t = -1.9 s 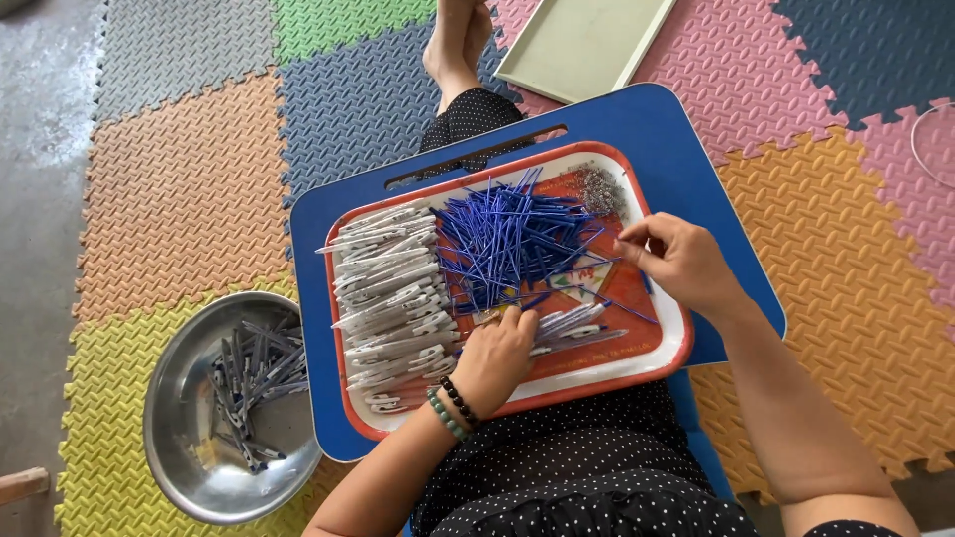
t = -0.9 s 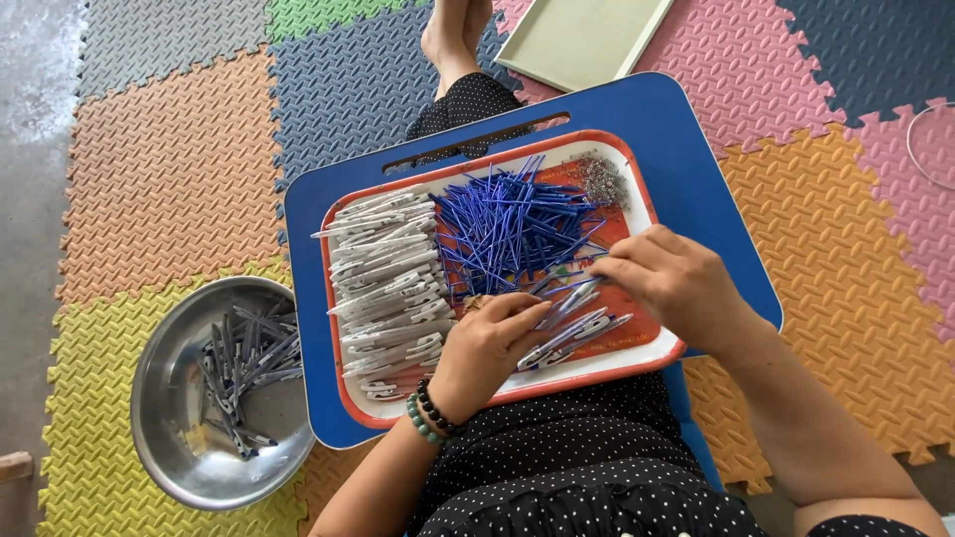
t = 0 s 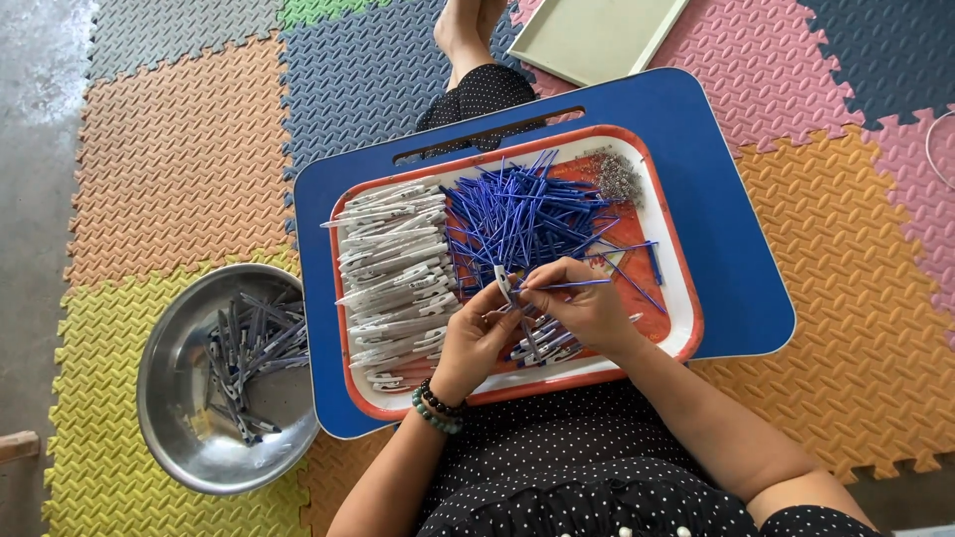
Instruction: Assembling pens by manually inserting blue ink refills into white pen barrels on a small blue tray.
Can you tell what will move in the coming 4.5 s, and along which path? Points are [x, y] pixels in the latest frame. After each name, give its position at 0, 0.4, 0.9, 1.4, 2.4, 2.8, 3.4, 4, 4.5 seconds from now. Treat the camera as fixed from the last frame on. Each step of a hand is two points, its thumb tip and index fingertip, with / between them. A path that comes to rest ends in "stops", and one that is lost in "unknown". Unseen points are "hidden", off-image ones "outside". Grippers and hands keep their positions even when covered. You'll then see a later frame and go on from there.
blue ink refill: [571, 285] [569, 289] [560, 306] hidden hidden hidden hidden [533, 272] [541, 262]
white pen barrel: [515, 306] [516, 306] [517, 303] [520, 308] [527, 320] [532, 324] [498, 329] [482, 346] [481, 347]
left hand: [516, 314]/[510, 277] [521, 315]/[510, 274] [521, 316]/[509, 277] [519, 316]/[506, 272] [531, 332]/[522, 287] [539, 337]/[531, 293] [497, 311]/[503, 287] [487, 317]/[496, 302] [484, 318]/[494, 305]
right hand: [523, 296]/[532, 291] [521, 302]/[534, 296] [517, 297]/[527, 298] [530, 254]/[558, 192] [528, 246]/[544, 261] [531, 246]/[550, 255] [536, 243]/[520, 267] [556, 237]/[535, 254] [547, 255]/[535, 260]

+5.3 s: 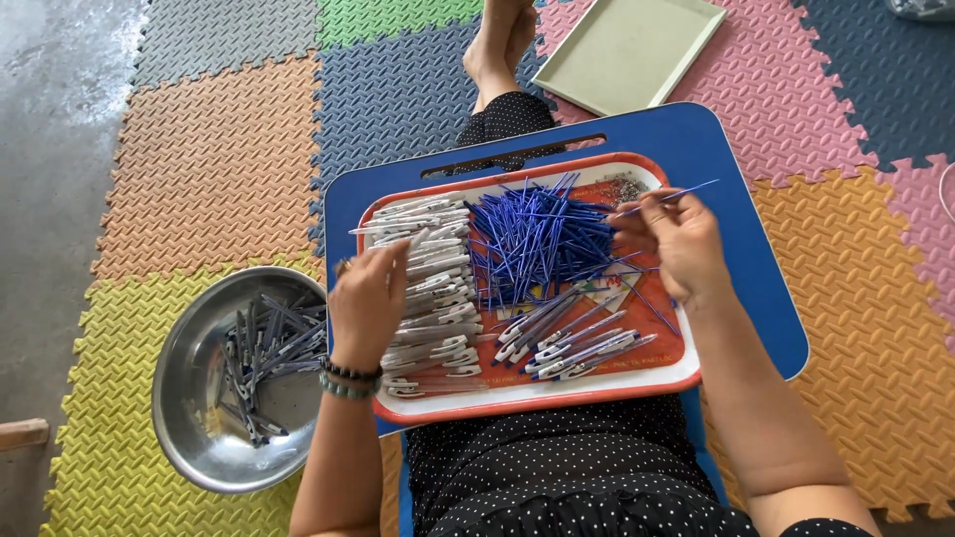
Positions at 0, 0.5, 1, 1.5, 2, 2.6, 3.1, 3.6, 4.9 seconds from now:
blue ink refill: [667, 198] [693, 181] [698, 189] [658, 222] [655, 229] [649, 221] [589, 258] [582, 264] [567, 289]
white pen barrel: hidden hidden hidden [525, 314] [529, 316] [514, 303] [529, 291] stops
left hand: [402, 258]/[407, 243] [379, 224]/[385, 206] [358, 199]/[355, 187] [492, 296]/[483, 285] [509, 346]/[499, 333] [501, 288]/[503, 271] [528, 289]/[513, 248] [531, 298]/[524, 264] [532, 298]/[520, 264]
right hand: [652, 196]/[650, 195] [671, 181]/[672, 179] [678, 189]/[672, 188] [641, 224]/[636, 225] [634, 238]/[633, 233] [633, 225]/[622, 227] [555, 268]/[559, 261] [542, 278]/[546, 271] [531, 291]/[537, 284]

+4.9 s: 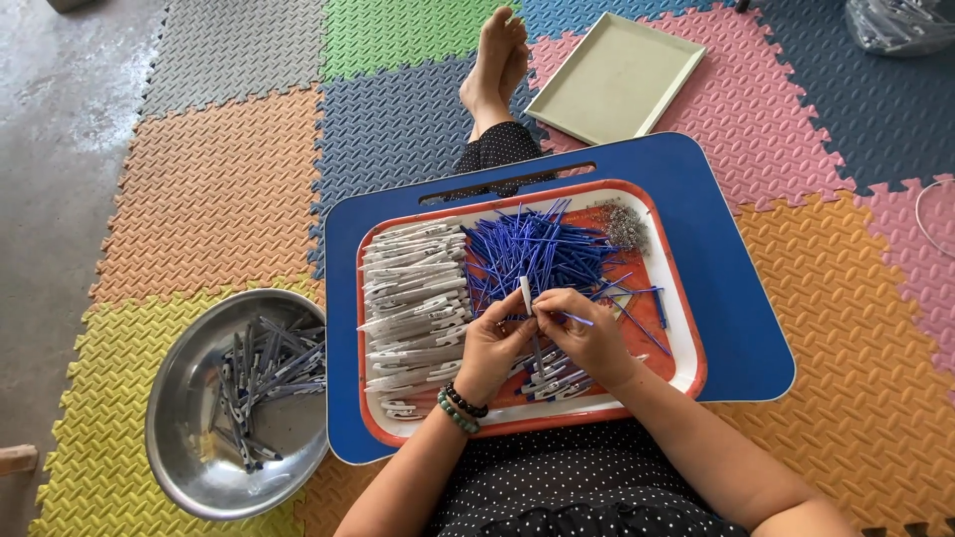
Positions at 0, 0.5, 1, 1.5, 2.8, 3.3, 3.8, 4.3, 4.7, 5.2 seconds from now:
blue ink refill: [566, 313] hidden hidden hidden [568, 275] [566, 288] [555, 302] [644, 228] [635, 238] [630, 255]
white pen barrel: [531, 316] [531, 322] [547, 343] [549, 344] [536, 361] [515, 355] [495, 330] [457, 288] [408, 289] hidden
left hand: [531, 323]/[519, 290] [528, 323]/[525, 296] [550, 348]/[552, 317] [551, 350]/[552, 320] [539, 354]/[544, 303] [518, 328]/[526, 319] [501, 311]/[512, 318] [466, 292]/[461, 264] [425, 299]/[432, 286] [432, 294]/[439, 279]
right hand: [531, 316]/[536, 309] [548, 301]/[572, 245] [561, 281]/[561, 295] [560, 281]/[573, 300] [572, 271]/[568, 267] [569, 279]/[563, 286] [557, 293]/[557, 299] [628, 234]/[635, 232] [624, 244]/[633, 244] [624, 257]/[630, 255]

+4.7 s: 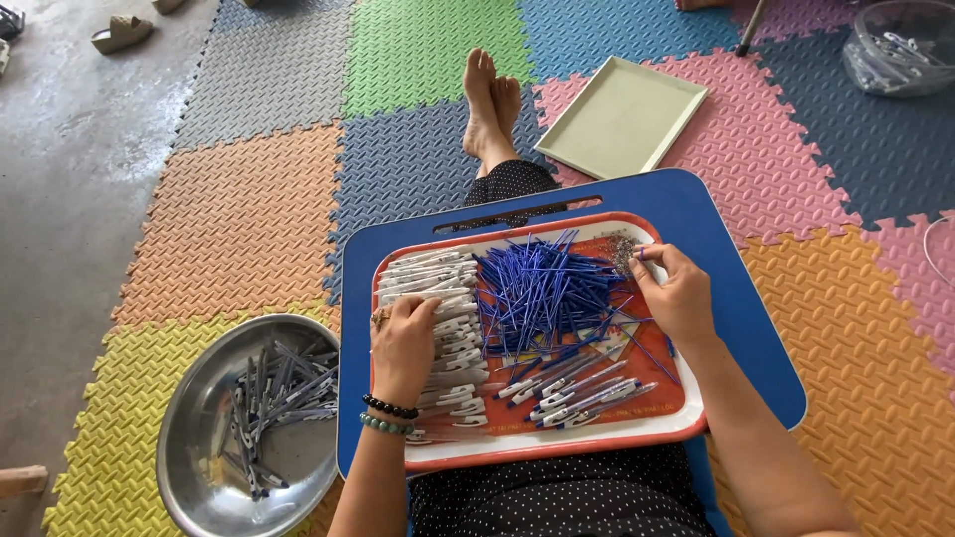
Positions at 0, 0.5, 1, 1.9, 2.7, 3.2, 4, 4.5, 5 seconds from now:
blue ink refill: [639, 257] [634, 273] [611, 281] [613, 282] [584, 298] [586, 299] [585, 317] [581, 329] [584, 327]
white pen barrel: hidden [530, 373] [544, 354] [537, 349] [539, 339] stops
left hand: [433, 316]/[440, 303] [440, 311]/[447, 296] [512, 386]/[511, 389] [537, 351]/[533, 332] [540, 346]/[530, 305] [539, 347]/[527, 305] [539, 346]/[527, 307] stops
right hand: [627, 263]/[636, 263] [627, 275]/[633, 273] [603, 296]/[606, 294] [601, 291]/[598, 286] [558, 312]/[559, 307] [556, 314]/[562, 307] [544, 331]/[553, 323] [536, 336]/[547, 331] [540, 335]/[549, 330]

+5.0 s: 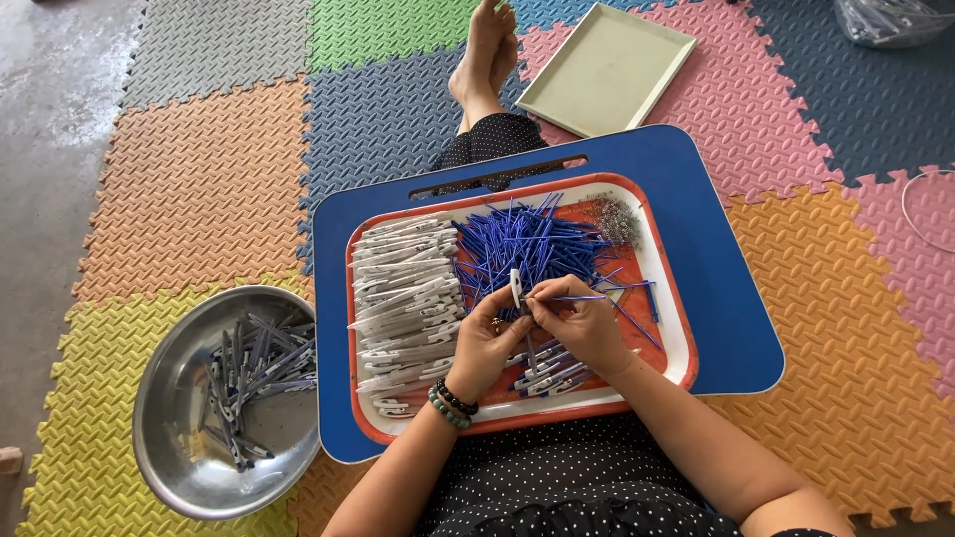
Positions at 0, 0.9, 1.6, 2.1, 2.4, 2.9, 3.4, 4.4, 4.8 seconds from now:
blue ink refill: [569, 298] [578, 276] [596, 266] [609, 258] [588, 263] [554, 270] [555, 274] [546, 288] [604, 239]
white pen barrel: [524, 310] [518, 309] [539, 336] [541, 369] [532, 352] [531, 350] [514, 353] [488, 300] [430, 261]
left hand: [523, 319]/[511, 285] [522, 318]/[509, 282] [541, 348]/[543, 313] [546, 373]/[557, 311] [539, 356]/[538, 292] [538, 350]/[535, 290] [519, 330]/[531, 312] [499, 303]/[508, 297] [442, 279]/[434, 256]
right hand: [524, 308]/[533, 302] [545, 299]/[563, 239] [554, 272]/[550, 285] [642, 233]/[620, 235] [560, 266]/[563, 268] [546, 280]/[541, 287] [549, 282]/[545, 283] [539, 292]/[537, 293] [593, 244]/[594, 236]

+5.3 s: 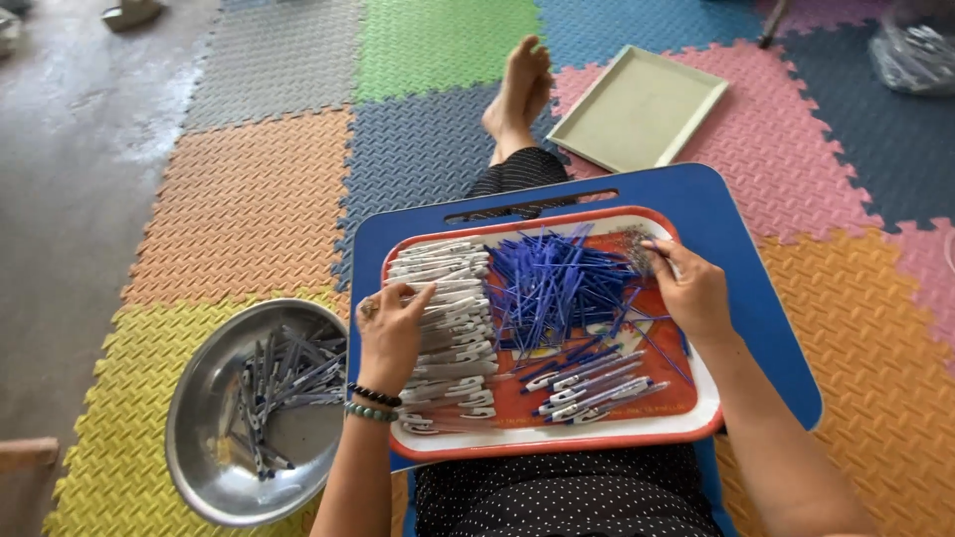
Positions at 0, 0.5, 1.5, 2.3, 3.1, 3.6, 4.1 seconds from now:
blue ink refill: [644, 259] [654, 252] [643, 285] hidden [613, 285] [611, 296] [599, 313]
white pen barrel: [567, 371] [567, 371] [558, 350] [536, 350] [547, 324] [549, 331] [551, 331]
left hand: [411, 311]/[436, 286] [485, 327]/[496, 316] [530, 363]/[530, 351] [535, 331]/[546, 307] [547, 328]/[541, 292] [547, 337]/[544, 306] [547, 338]/[544, 305]
right hand: [644, 252]/[644, 247] [640, 255]/[635, 257] [645, 312]/[649, 305] [614, 317]/[619, 311] [587, 296]/[590, 292] [577, 307]/[584, 301] [559, 323]/[570, 315]

